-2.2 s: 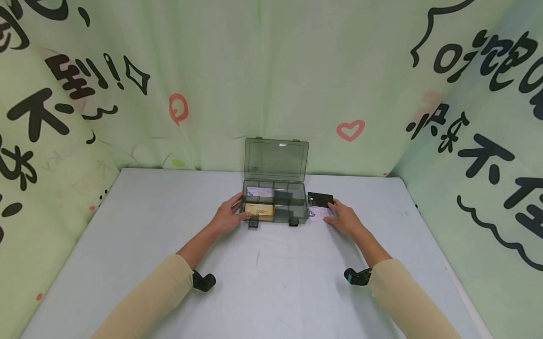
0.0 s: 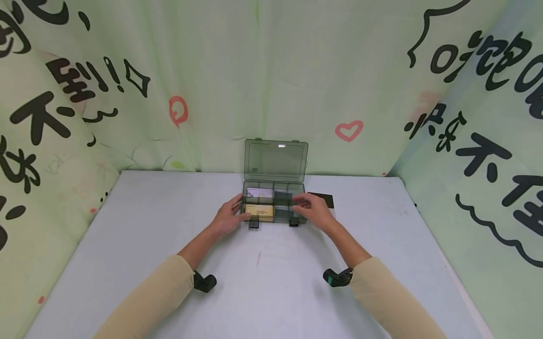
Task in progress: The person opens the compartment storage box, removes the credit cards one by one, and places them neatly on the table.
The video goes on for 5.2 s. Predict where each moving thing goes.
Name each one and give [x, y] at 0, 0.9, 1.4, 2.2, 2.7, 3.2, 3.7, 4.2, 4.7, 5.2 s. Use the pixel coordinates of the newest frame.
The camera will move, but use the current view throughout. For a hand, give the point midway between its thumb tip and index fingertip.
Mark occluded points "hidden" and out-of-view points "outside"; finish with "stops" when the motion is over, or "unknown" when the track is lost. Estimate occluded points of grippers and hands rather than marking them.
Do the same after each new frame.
right hand: [300, 203] [280, 206] [272, 207] stops

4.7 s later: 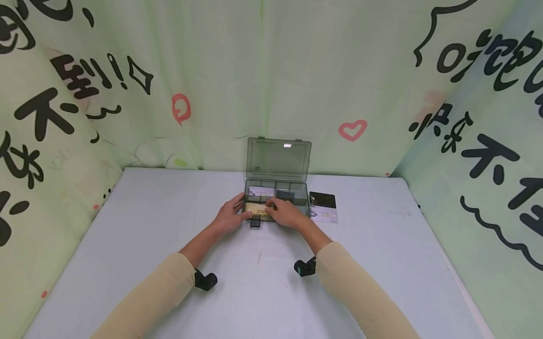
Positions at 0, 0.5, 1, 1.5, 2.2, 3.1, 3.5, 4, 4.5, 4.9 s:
yellow card: [260, 210] [260, 210] [260, 208] [261, 205] [273, 196] [297, 196] [306, 197] [318, 199] [326, 203] [334, 205]
right hand: [272, 206] [272, 207] [276, 205] [278, 203] [290, 194] [314, 193] [324, 193] [336, 195] [344, 199] [352, 201]

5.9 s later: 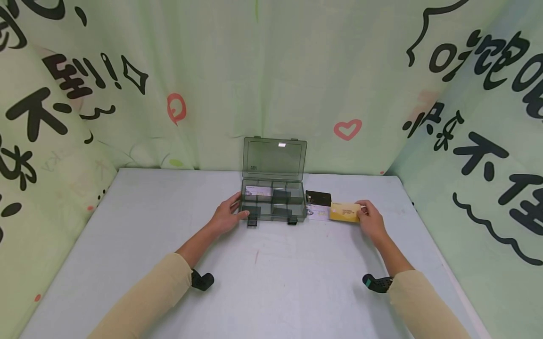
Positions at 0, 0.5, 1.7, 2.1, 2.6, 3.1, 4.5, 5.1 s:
right hand: [363, 206] [366, 207] [356, 211] [352, 206] [337, 200] [322, 196] [300, 190] [293, 190]

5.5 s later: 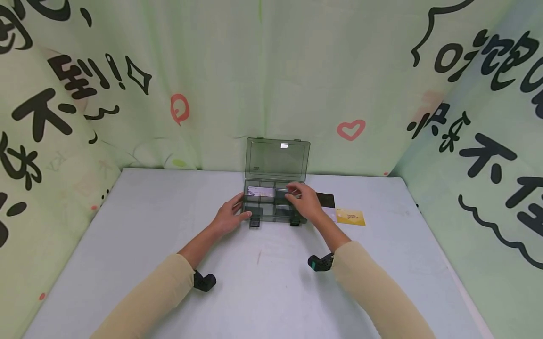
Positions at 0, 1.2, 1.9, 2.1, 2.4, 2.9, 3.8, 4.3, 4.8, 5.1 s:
pale purple card: [260, 193] [260, 193] [260, 193] [260, 193] [261, 192] [260, 192] [262, 190] [264, 185] [274, 182] [281, 183]
right hand: [293, 190] [280, 192] [277, 191] [277, 189] [277, 188] [277, 190] [279, 191] [282, 187] [292, 184] [299, 184]

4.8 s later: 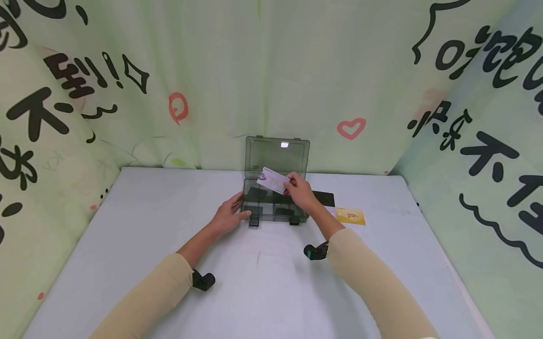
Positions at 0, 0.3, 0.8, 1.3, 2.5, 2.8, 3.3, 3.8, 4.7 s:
pale purple card: [273, 181] [281, 182] [295, 183] [308, 187] [343, 194] [349, 197] [350, 200] stops
right hand: [291, 183] [299, 183] [314, 183] [326, 185] [361, 189] [368, 192] [372, 193] [366, 200] [363, 198]

